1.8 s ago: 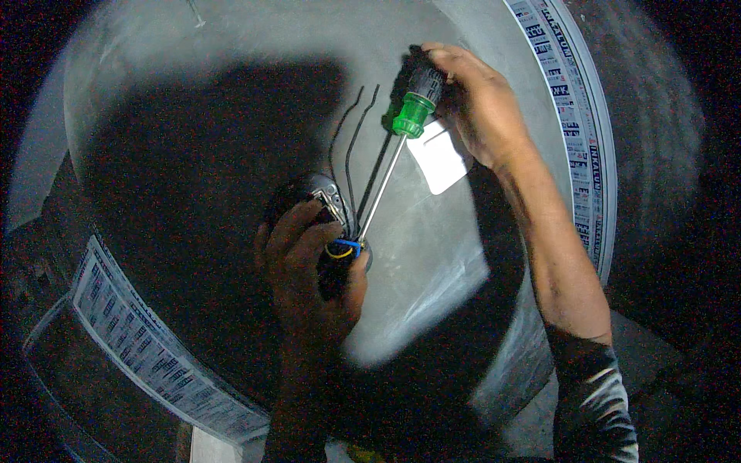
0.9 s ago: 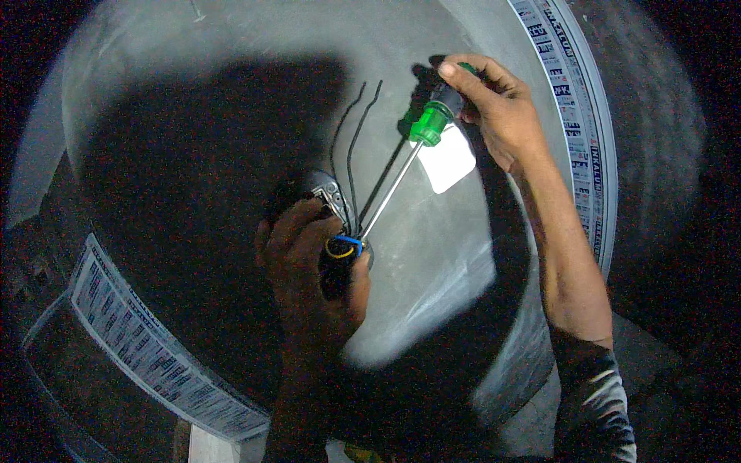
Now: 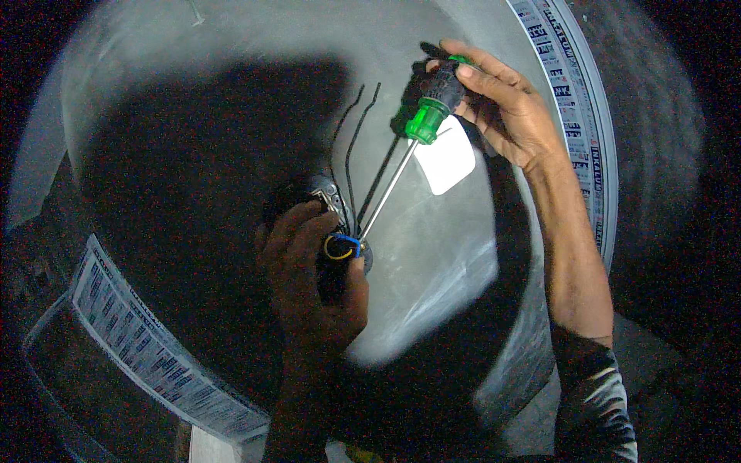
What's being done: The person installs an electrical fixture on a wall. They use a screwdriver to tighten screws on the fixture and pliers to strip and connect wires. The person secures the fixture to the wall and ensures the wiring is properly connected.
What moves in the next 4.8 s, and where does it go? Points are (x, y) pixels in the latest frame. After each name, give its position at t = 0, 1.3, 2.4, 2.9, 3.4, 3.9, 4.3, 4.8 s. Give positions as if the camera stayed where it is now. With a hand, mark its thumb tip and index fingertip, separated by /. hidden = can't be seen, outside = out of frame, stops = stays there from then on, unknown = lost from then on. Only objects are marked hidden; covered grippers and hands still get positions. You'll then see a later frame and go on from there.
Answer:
green and black screwdriver: (419, 137) (418, 141) (410, 133) (420, 212) (390, 213) (374, 212) stops
pair of blue wires: (348, 240) (348, 240) (348, 240) (333, 217) (326, 204) (333, 201) (329, 205) (324, 204)
left hand: (350, 259)/(330, 218) (356, 262)/(335, 219) (353, 262)/(324, 215) (296, 254)/(285, 230) (300, 248)/(298, 230) (313, 215)/(306, 203) (307, 217)/(307, 206) (302, 228)/(303, 211)
right hand: (451, 62)/(438, 52) (443, 87)/(432, 60) (434, 72)/(424, 48) (383, 229)/(380, 220) (366, 215)/(362, 209) (359, 211)/(350, 198) (351, 221)/(352, 201) (352, 216)/(349, 200)

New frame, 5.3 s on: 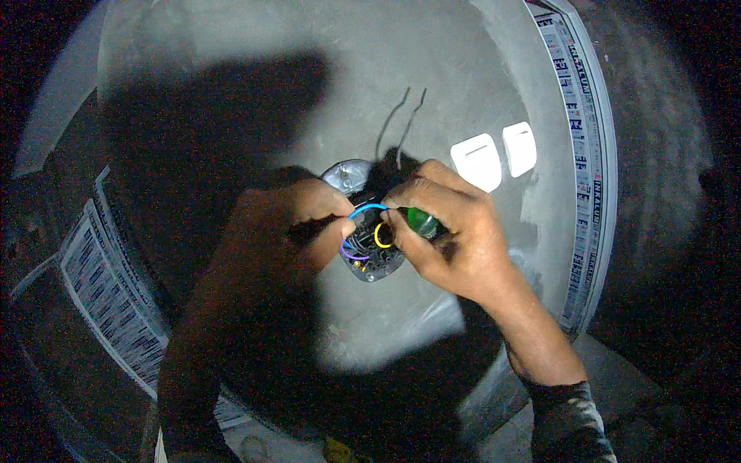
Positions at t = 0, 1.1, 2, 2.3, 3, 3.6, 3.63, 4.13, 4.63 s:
green and black screwdriver: (423, 221) (416, 208) (409, 216) (406, 217) (411, 235) (391, 226) (391, 226) (403, 224) (414, 222)
pair of blue wires: (368, 206) (375, 203) hidden hidden (363, 211) (351, 215) (350, 216) (347, 213) (357, 201)
left hand: (342, 232)/(342, 213) (364, 211)/(356, 207) (369, 204)/(355, 200) (372, 202)/(363, 195) (334, 236)/(340, 215) (332, 246)/(346, 223) (332, 246)/(346, 224) (328, 229)/(334, 215) (326, 223)/(340, 203)
right hand: (397, 225)/(397, 203) (392, 213)/(390, 201) (392, 217)/(395, 206) (390, 220)/(397, 205) (387, 231)/(396, 216) (378, 224)/(373, 205) (378, 223)/(372, 205) (376, 219)/(367, 204) (394, 217)/(395, 206)

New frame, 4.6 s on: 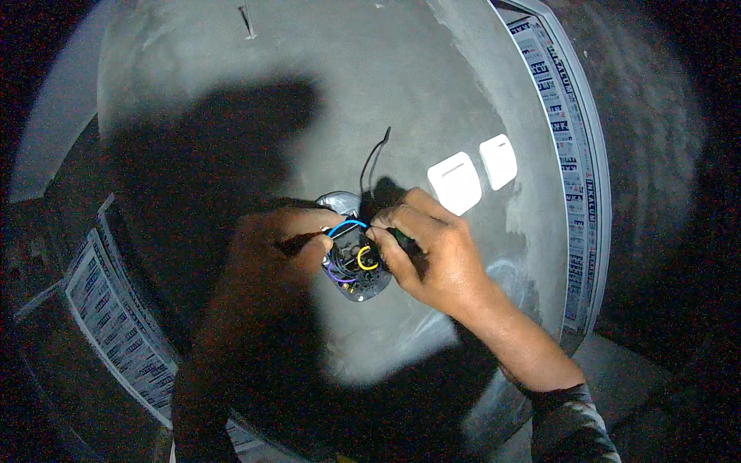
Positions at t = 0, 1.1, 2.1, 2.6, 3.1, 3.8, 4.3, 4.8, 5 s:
green and black screwdriver: (401, 237) (400, 243) (395, 231) (436, 284) (444, 265) (445, 258) (437, 268) (438, 265) (410, 227)
pair of blue wires: (348, 222) (362, 229) (344, 225) (342, 227) (353, 226) stops
left hand: (320, 244)/(331, 225) (345, 227)/(335, 225) (330, 245)/(333, 227) (326, 264)/(323, 245) (336, 263)/(331, 251) (333, 253)/(332, 235) (325, 251)/(326, 240) (332, 239)/(324, 240) (330, 239)/(325, 236)
right hand: (382, 234)/(382, 224) (379, 240)/(376, 235) (380, 234)/(354, 216) (381, 234)/(354, 218) (393, 233)/(361, 217) (390, 235)/(358, 228) (376, 222)/(358, 220) stops

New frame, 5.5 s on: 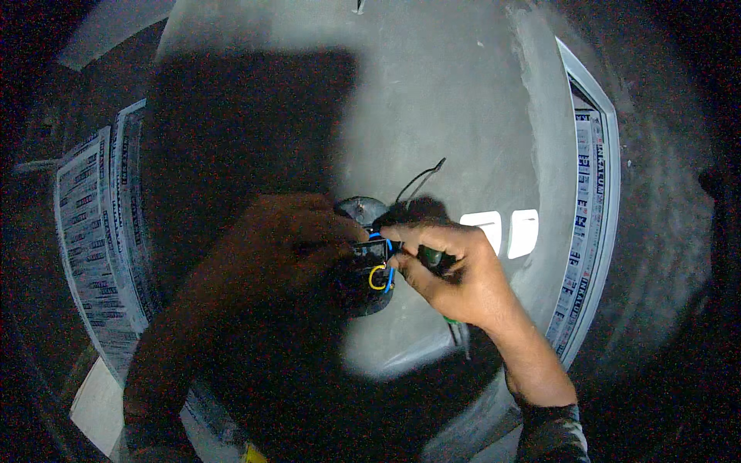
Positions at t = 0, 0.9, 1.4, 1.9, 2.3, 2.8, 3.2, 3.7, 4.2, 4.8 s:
green and black screwdriver: (438, 269) (469, 324) (448, 312) (457, 299) (452, 303) (450, 300) (452, 302) (455, 318) (458, 318) (425, 271)
pair of black wires: (415, 182) (415, 182) (403, 191) (365, 192) (338, 217) (338, 261) (343, 248) hidden hidden hidden
left hand: (339, 247)/(352, 231) (332, 260)/(351, 231) (328, 261)/(349, 238) (336, 159)/(356, 144) (313, 216)/(324, 198) (328, 301)/(329, 277) (343, 307)/(340, 280) (335, 301)/(349, 237) (328, 294)/(355, 227) (328, 291)/(351, 229)
right hand: (400, 259)/(390, 245) (420, 261)/(416, 232) (399, 245)/(396, 219) (400, 240)/(382, 223) (402, 237)/(375, 223) (403, 237)/(377, 224) (408, 239)/(382, 226) (406, 259)/(397, 235) (394, 258)/(389, 240) (397, 280)/(388, 248)

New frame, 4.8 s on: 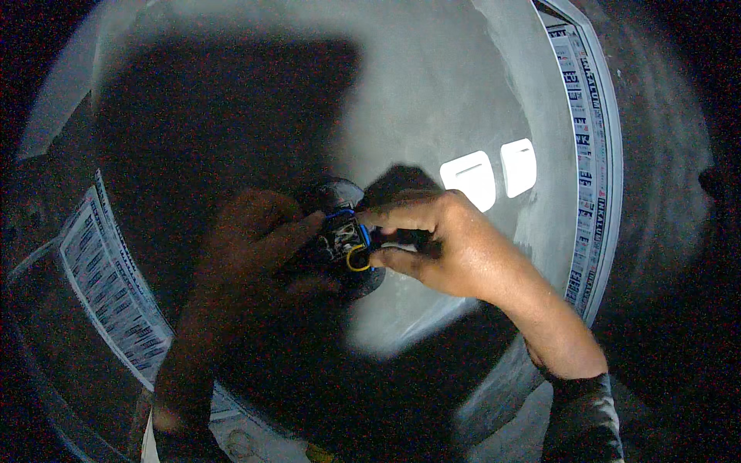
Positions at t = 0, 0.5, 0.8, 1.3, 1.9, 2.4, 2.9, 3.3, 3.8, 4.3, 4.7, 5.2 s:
green and black screwdriver: (415, 240) (482, 411) outside outside hidden hidden hidden hidden hidden hidden hidden hidden
blue and grey cutting pliers: hidden hidden hidden hidden hidden hidden hidden hidden hidden outside (505, 436) (494, 426)
pair of blue wires: (351, 214) (340, 190) stops
left hand: (317, 286)/(317, 220) (287, 308)/(271, 242) outside/(387, 443) outside unknown
right hand: (382, 258)/(364, 227) (485, 347)/(489, 332) (456, 431)/(463, 421) unknown

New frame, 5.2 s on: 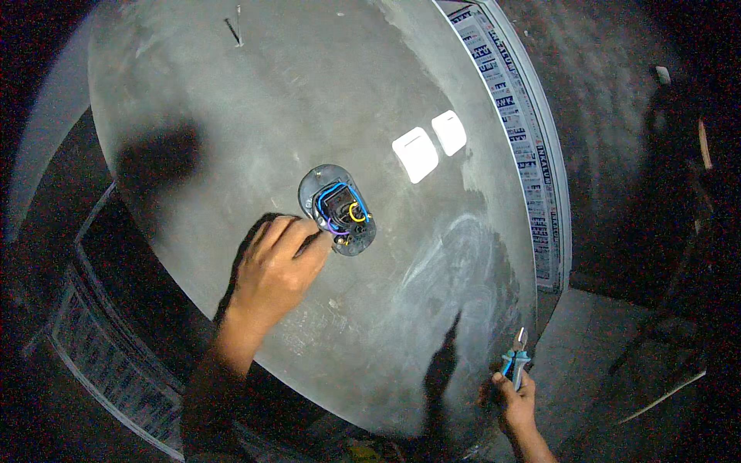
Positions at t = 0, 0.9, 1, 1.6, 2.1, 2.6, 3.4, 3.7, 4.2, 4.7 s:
blue and grey cutting pliers: (515, 360) (399, 218) (390, 215) (381, 214) (367, 210) (367, 197) (377, 210) (385, 208) (381, 227) (379, 226)
pair of black wires: (318, 220) (358, 182) (357, 182) (350, 184) (337, 182) (337, 174) hidden hidden (350, 192) (351, 197)
left hand: (319, 250)/(324, 233) (354, 186)/(352, 184) (351, 185)/(350, 182) (348, 190)/(346, 185) (337, 192)/(334, 189) (336, 180)/(333, 179) (359, 201)/(344, 196) (356, 196)/(336, 195) (342, 192)/(344, 187) (342, 197)/(345, 190)
right hand: (494, 379)/(496, 376) (404, 253)/(412, 212) (396, 244)/(406, 197) (391, 240)/(395, 185) (379, 238)/(385, 205) (380, 221)/(386, 188) (387, 237)/(395, 214) (388, 237)/(399, 216) (378, 251)/(392, 248) (382, 252)/(396, 233)

